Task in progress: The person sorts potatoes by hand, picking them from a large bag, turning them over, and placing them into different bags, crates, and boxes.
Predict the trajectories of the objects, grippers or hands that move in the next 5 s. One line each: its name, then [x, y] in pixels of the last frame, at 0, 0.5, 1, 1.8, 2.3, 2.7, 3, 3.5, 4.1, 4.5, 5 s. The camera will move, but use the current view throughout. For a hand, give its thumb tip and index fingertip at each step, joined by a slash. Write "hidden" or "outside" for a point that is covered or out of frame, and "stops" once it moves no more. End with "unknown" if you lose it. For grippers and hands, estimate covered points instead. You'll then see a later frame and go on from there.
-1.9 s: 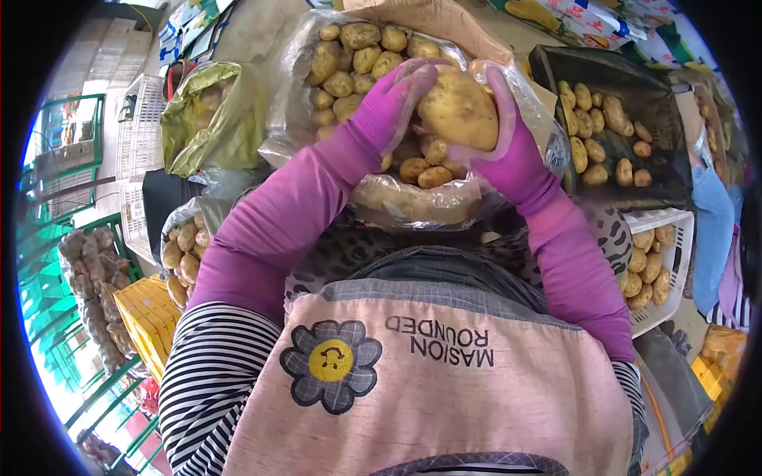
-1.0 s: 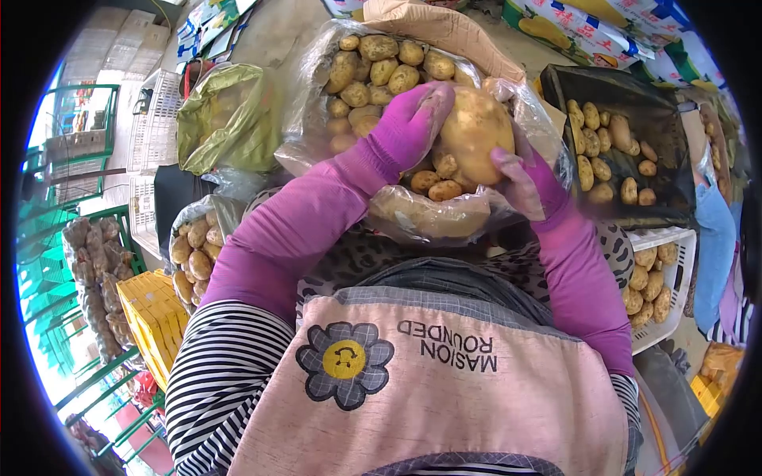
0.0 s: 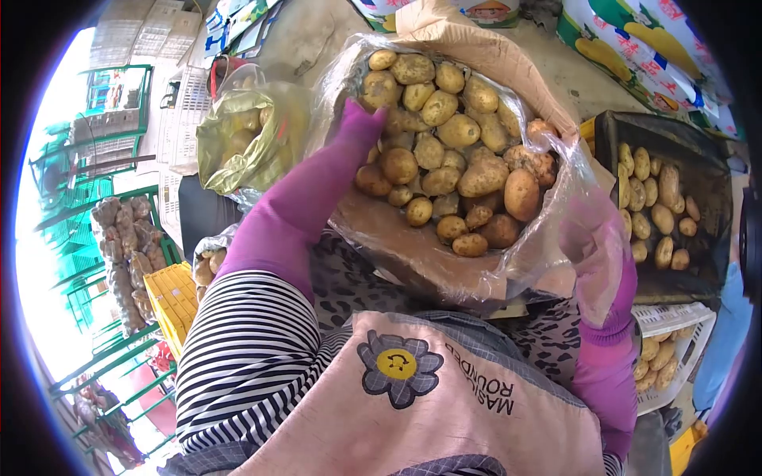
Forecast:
large long potato with a dark blemish: [380, 90] [387, 94] [541, 231] [486, 249] [483, 262] [480, 261] [454, 267] [476, 240] [479, 290] [668, 439] [628, 397]
left hand: [382, 107]/[356, 102] [410, 95]/[378, 96] [535, 207]/[546, 195] [488, 285]/[495, 206] [461, 254]/[488, 247] [450, 242]/[502, 239] [431, 213]/[483, 207] [447, 199]/[467, 170] [450, 179]/[459, 179] [454, 180]/[455, 156] [448, 182]/[449, 159]
right hand: [616, 219]/[595, 190] [594, 235]/[589, 204] [574, 216]/[591, 186] [526, 219]/[521, 195] [553, 232]/[522, 202] [536, 217]/[525, 196] [442, 323]/[442, 285] [491, 271]/[487, 210] [532, 279]/[463, 248] [666, 457]/[693, 409] [626, 398]/[630, 394]

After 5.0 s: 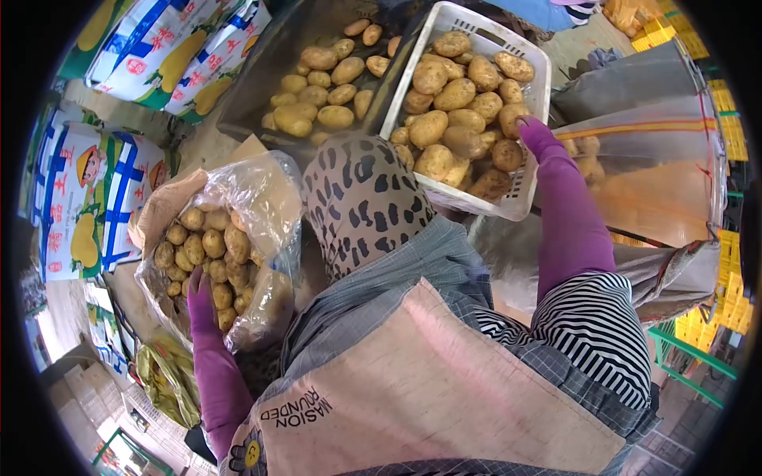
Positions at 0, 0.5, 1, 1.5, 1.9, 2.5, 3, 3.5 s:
smooth oval tan potato: hidden hidden [200, 245] [173, 254] [190, 272] [193, 275] [209, 279] [192, 235]
left hand: [204, 275]/[200, 266] [191, 284]/[189, 280] [209, 257]/[195, 255] [170, 271]/[179, 238] [203, 290]/[175, 255] [210, 289]/[203, 258] [199, 284]/[203, 264] [184, 244]/[189, 247]
right hand: [515, 121]/[517, 117] [161, 228]/[146, 212] [192, 270]/[183, 256] [200, 267]/[174, 265] [196, 271]/[182, 246] [189, 282]/[166, 267] [193, 267]/[205, 277] [185, 209]/[188, 233]

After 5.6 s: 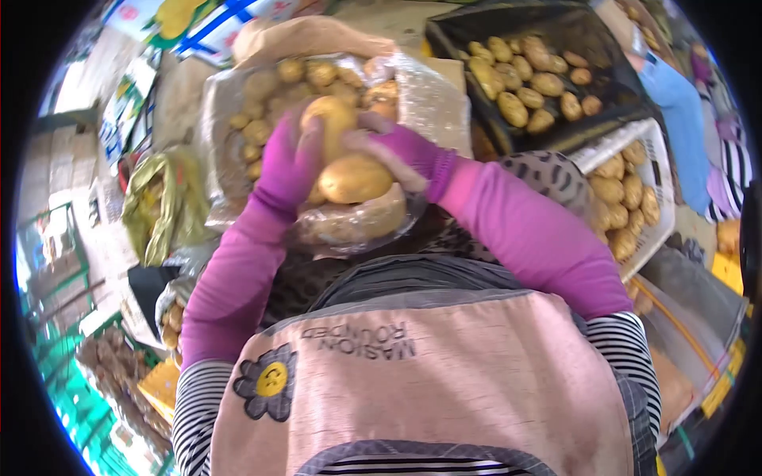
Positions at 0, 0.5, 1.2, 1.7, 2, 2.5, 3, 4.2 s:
smooth oval tan potato: [355, 180] [522, 82] hidden hidden hidden hidden hidden hidden
plump yellow potato: [330, 124] [519, 38] hidden hidden hidden hidden hidden hidden
rough speckled yellow potato: hidden hidden hidden [290, 88] [314, 126] [353, 120] [325, 131] hidden
left hand: [314, 119]/[319, 103] [272, 99]/[292, 94] [272, 90]/[248, 70] [271, 73]/[299, 74] [298, 118]/[319, 102] [349, 153]/[332, 110] [334, 151]/[323, 119] [287, 136]/[283, 134]
right hand: [347, 139]/[346, 129] [519, 50]/[517, 41] [367, 130]/[355, 92] [364, 122]/[353, 91] [341, 138]/[341, 93] [377, 92]/[345, 101] [313, 204]/[285, 173] [476, 53]/[473, 28]

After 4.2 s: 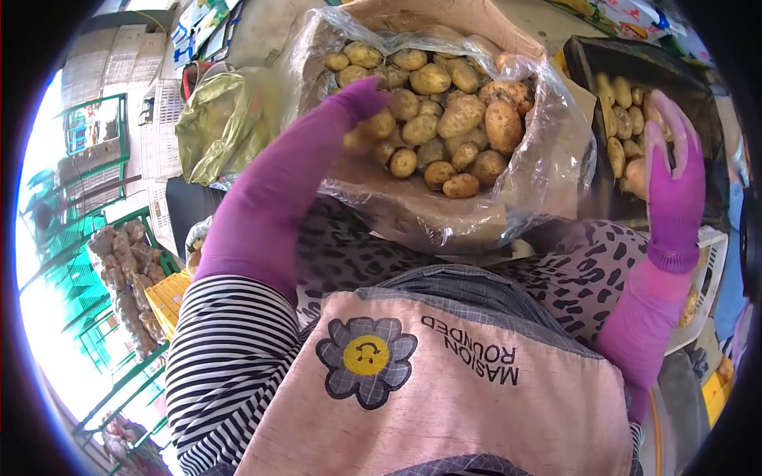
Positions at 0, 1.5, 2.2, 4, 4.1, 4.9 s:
golden brown potato: [374, 123] [524, 145] [666, 282] hidden hidden hidden
large orange-tan potato: hidden hidden hidden hidden [500, 171] [448, 147]
left hand: [391, 97]/[386, 92] [468, 144]/[477, 97] [357, 76]/[363, 69] [493, 139]/[513, 128] [495, 163]/[516, 143] [403, 98]/[483, 101]
right hand: [646, 129]/[651, 101] [592, 135]/[544, 109] [670, 286]/[680, 282] [474, 159]/[479, 102] [518, 117]/[512, 87] [509, 114]/[506, 82]

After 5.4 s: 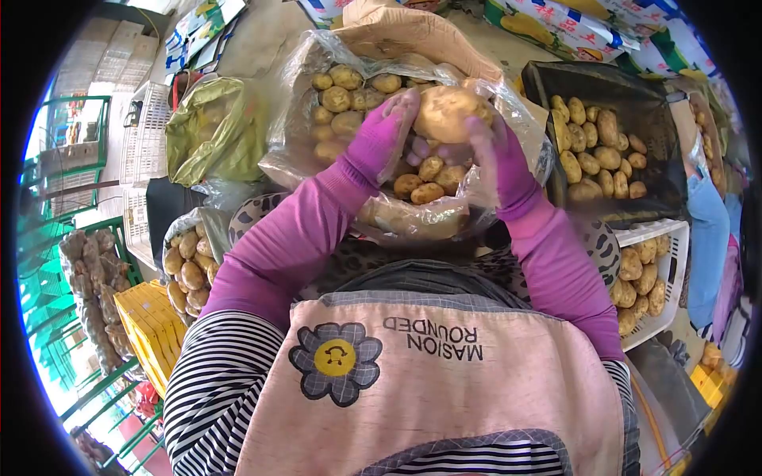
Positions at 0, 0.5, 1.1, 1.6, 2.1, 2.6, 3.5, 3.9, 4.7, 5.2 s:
large orange-tan potato: [452, 114] [444, 117] [204, 105] hidden hidden hidden hidden hidden hidden hidden
oval golden potato: hidden hidden hidden hidden [365, 102] [426, 145] [596, 117] hidden hidden hidden
left hand: [409, 92]/[431, 100] [432, 120]/[431, 94] [213, 108]/[198, 101] [330, 139]/[339, 122] [362, 77]/[392, 89] [421, 113]/[451, 124] [346, 86]/[350, 79] [357, 130]/[352, 110] [350, 138]/[356, 118] [375, 128]/[388, 89]
right hand: [461, 125]/[456, 97] [477, 111]/[468, 89] [525, 118]/[507, 98] [487, 99]/[477, 85] [473, 121]/[466, 100] [450, 141]/[452, 107] [615, 131]/[580, 111] [564, 100]/[534, 92] [546, 100]/[518, 97] [473, 144]/[471, 114]

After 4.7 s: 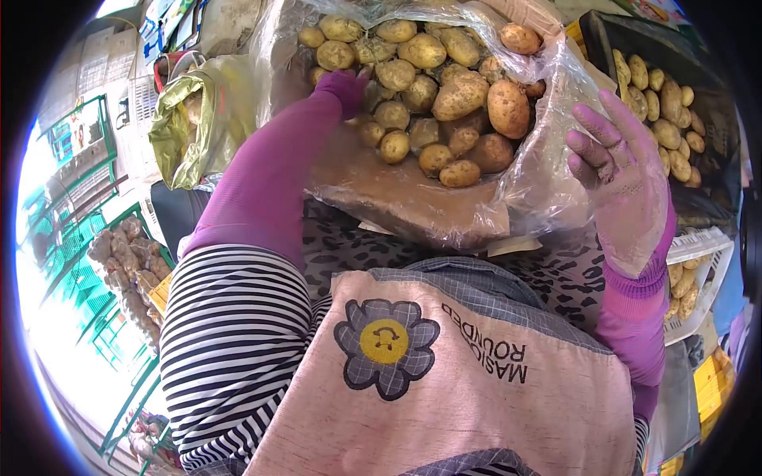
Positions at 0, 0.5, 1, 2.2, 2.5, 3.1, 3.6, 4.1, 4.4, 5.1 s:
oblong pale yellow potato: hidden hidden hidden hidden hidden hidden [354, 106] [506, 177] [475, 192] [480, 159]
left hand: [358, 104]/[363, 77] [378, 131]/[392, 61] [558, 259]/[604, 191] [346, 59]/[333, 39] [356, 113]/[359, 102] [355, 131]/[356, 113] [345, 110]/[361, 89] [458, 225]/[477, 121] [458, 208]/[457, 130] [423, 125]/[453, 102]
right hand: [656, 144]/[601, 96] [528, 198]/[527, 122] unknown

